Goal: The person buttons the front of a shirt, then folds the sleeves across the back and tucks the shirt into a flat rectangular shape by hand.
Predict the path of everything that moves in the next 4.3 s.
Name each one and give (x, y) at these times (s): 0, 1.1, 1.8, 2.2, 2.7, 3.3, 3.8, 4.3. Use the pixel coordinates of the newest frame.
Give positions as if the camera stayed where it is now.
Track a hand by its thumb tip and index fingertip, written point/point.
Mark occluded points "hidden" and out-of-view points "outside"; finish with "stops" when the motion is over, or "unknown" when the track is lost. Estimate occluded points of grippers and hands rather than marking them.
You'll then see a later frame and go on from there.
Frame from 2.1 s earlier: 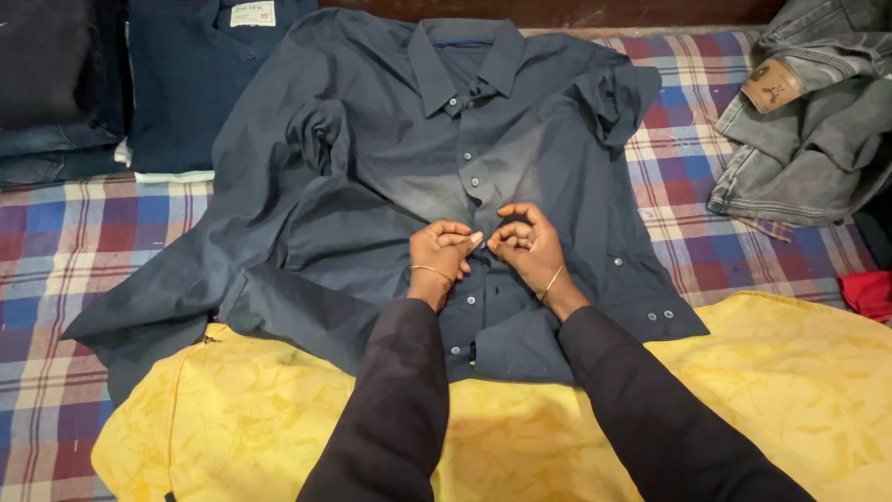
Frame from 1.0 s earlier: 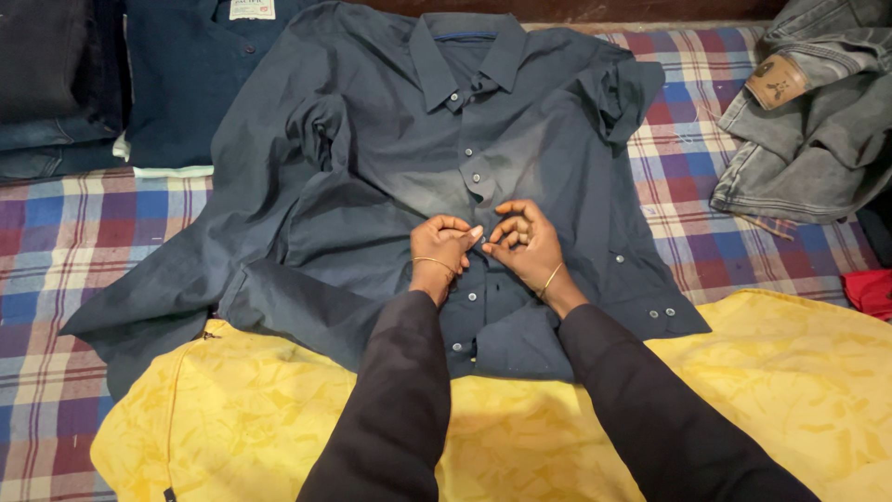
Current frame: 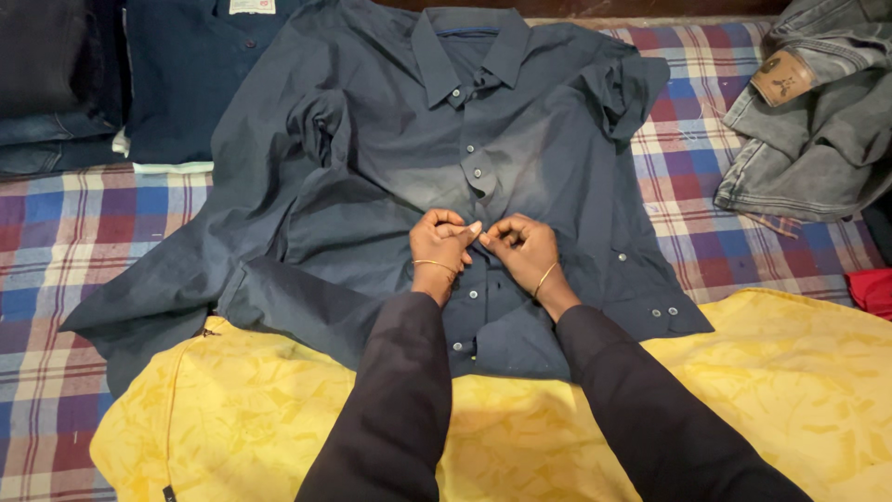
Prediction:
dark gray button-up shirt: (454, 199) (454, 200) (455, 200) (455, 189) (463, 177) (458, 186) (461, 196) (459, 202)
left hand: (480, 224)/(460, 223) (478, 227)/(461, 222) (475, 224)/(458, 223) (472, 202)/(454, 204) (466, 161)/(451, 155) (462, 210)/(453, 195) (460, 250)/(453, 242) (466, 251)/(459, 251)
right hand: (483, 239)/(489, 239) (486, 238)/(493, 239) (482, 235)/(489, 233) (485, 210)/(491, 209) (478, 170)/(486, 165) (480, 216)/(500, 200) (480, 252)/(502, 237) (479, 252)/(493, 252)

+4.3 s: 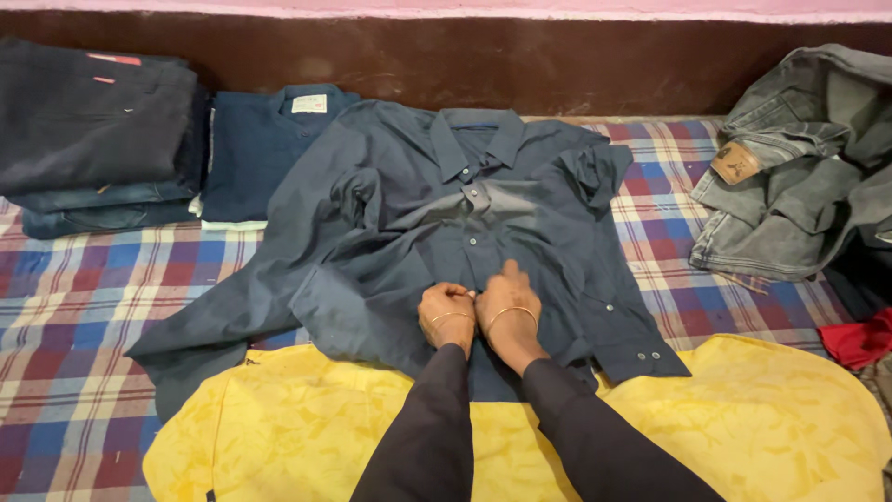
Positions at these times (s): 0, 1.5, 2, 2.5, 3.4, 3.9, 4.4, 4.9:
left hand: (469, 294)/(462, 294) (468, 285)/(470, 276) stops
right hand: (481, 295)/(493, 296) (477, 293)/(481, 283) (482, 293)/(481, 285) stops

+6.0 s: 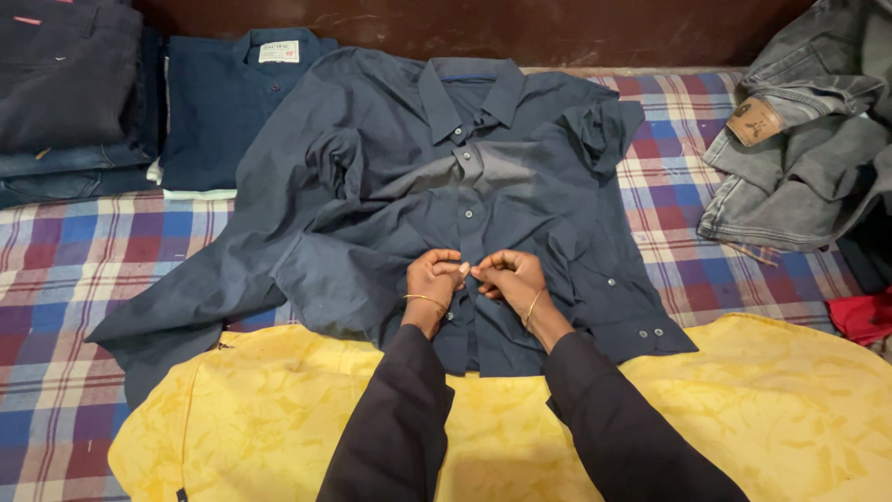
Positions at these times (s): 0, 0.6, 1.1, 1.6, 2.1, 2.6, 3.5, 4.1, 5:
dark gray button-up shirt: (459, 220) (459, 220) (458, 221) (459, 211) (461, 201) (456, 219) stops
left hand: (468, 266)/(460, 257) (468, 266)/(461, 259) (468, 264)/(460, 259) (462, 232)/(455, 225) (460, 206)/(453, 197) (450, 252)/(440, 249) (473, 260)/(469, 260) (474, 264)/(466, 258) (472, 266)/(450, 259)
right hand: (475, 269)/(481, 270) (478, 270)/(478, 270) (478, 269)/(479, 269) (478, 233)/(479, 233) (480, 204)/(481, 203) (472, 257)/(493, 254) (480, 259)/(478, 257) stops

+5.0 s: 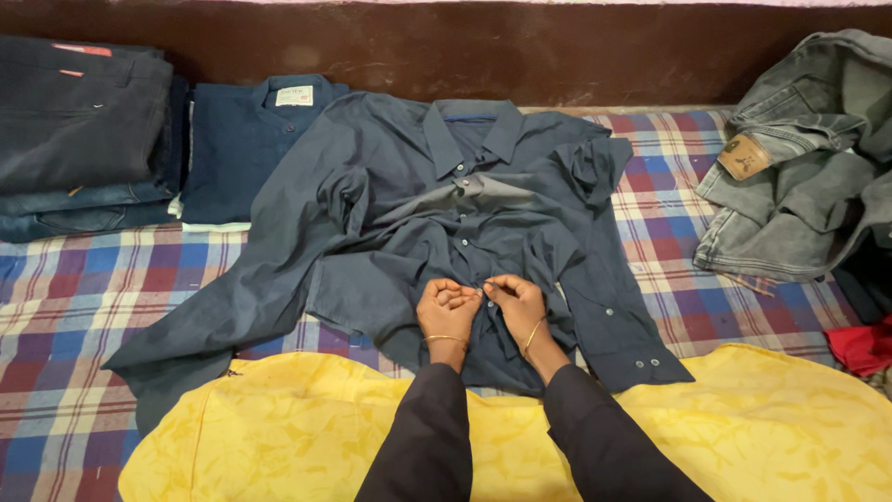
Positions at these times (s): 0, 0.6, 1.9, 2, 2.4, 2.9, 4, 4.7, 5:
dark gray button-up shirt: (459, 247) (457, 246) (454, 246) (454, 248) (457, 249) (456, 249) (455, 251) (461, 257) (458, 267)
left hand: (478, 294)/(457, 287) (479, 295)/(459, 287) (470, 295)/(453, 286) (469, 294)/(451, 285) (470, 298)/(435, 269) (470, 301)/(438, 273) (471, 301)/(451, 283) (454, 296)/(452, 276) (415, 335)/(388, 275)
right hand: (486, 288)/(485, 286) (491, 282)/(485, 283) (476, 300)/(479, 292) (483, 300)/(483, 292) (482, 300)/(485, 295) (484, 294)/(487, 294) (482, 286)/(485, 291) (523, 302)/(520, 280) (559, 330)/(539, 299)

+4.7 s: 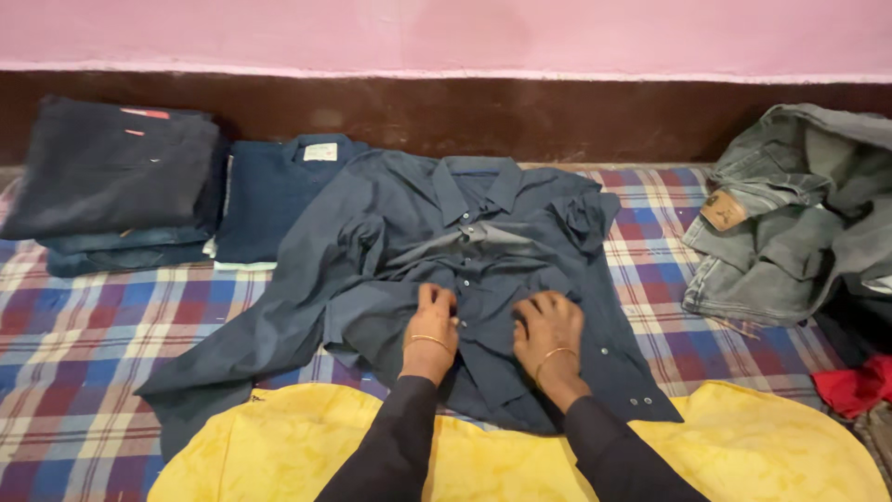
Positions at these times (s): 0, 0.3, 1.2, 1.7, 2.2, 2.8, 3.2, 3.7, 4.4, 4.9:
dark gray button-up shirt: (461, 286) (459, 295) (482, 322) (483, 358) (475, 358) (521, 307) (494, 306) (478, 316) (456, 317) (456, 324)
left hand: (454, 322)/(452, 303) (418, 358)/(394, 301) (426, 368)/(423, 329) (434, 400)/(429, 388) (362, 326)/(296, 292) (483, 121)/(481, 100) (407, 206)/(355, 111) (389, 295)/(423, 264) (326, 299)/(329, 272) (318, 341)/(316, 310)
right hand: (518, 328)/(515, 308) (552, 356)/(533, 326) (547, 387)/(548, 347) (569, 443)/(567, 441) (627, 304)/(662, 296) (596, 300)/(620, 281) (561, 246)/(572, 198) (510, 322)/(501, 271) (559, 385)/(545, 358) (595, 408)/(565, 399)

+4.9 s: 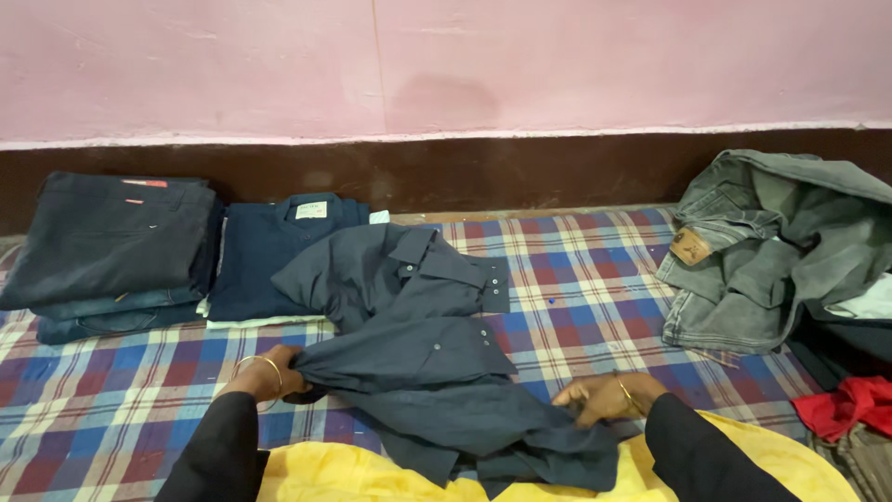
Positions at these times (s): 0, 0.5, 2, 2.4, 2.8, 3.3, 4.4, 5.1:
dark gray button-up shirt: (439, 363) (442, 361) (482, 303) (483, 324) (496, 286) (496, 305) (495, 306) (489, 244)
left hand: (305, 386)/(303, 355) (304, 405)/(307, 392) (250, 398)/(274, 385) (237, 410)/(267, 401) (317, 237)/(288, 189) (357, 295)/(346, 306) (388, 379)/(401, 354) (294, 185)/(287, 185)
right hand: (576, 438)/(548, 432) (563, 386)/(579, 390) (650, 352)/(654, 351) (653, 382)/(672, 381) (668, 291)/(667, 294) (655, 327)/(659, 330) (657, 320)/(653, 325) (692, 213)/(692, 222)

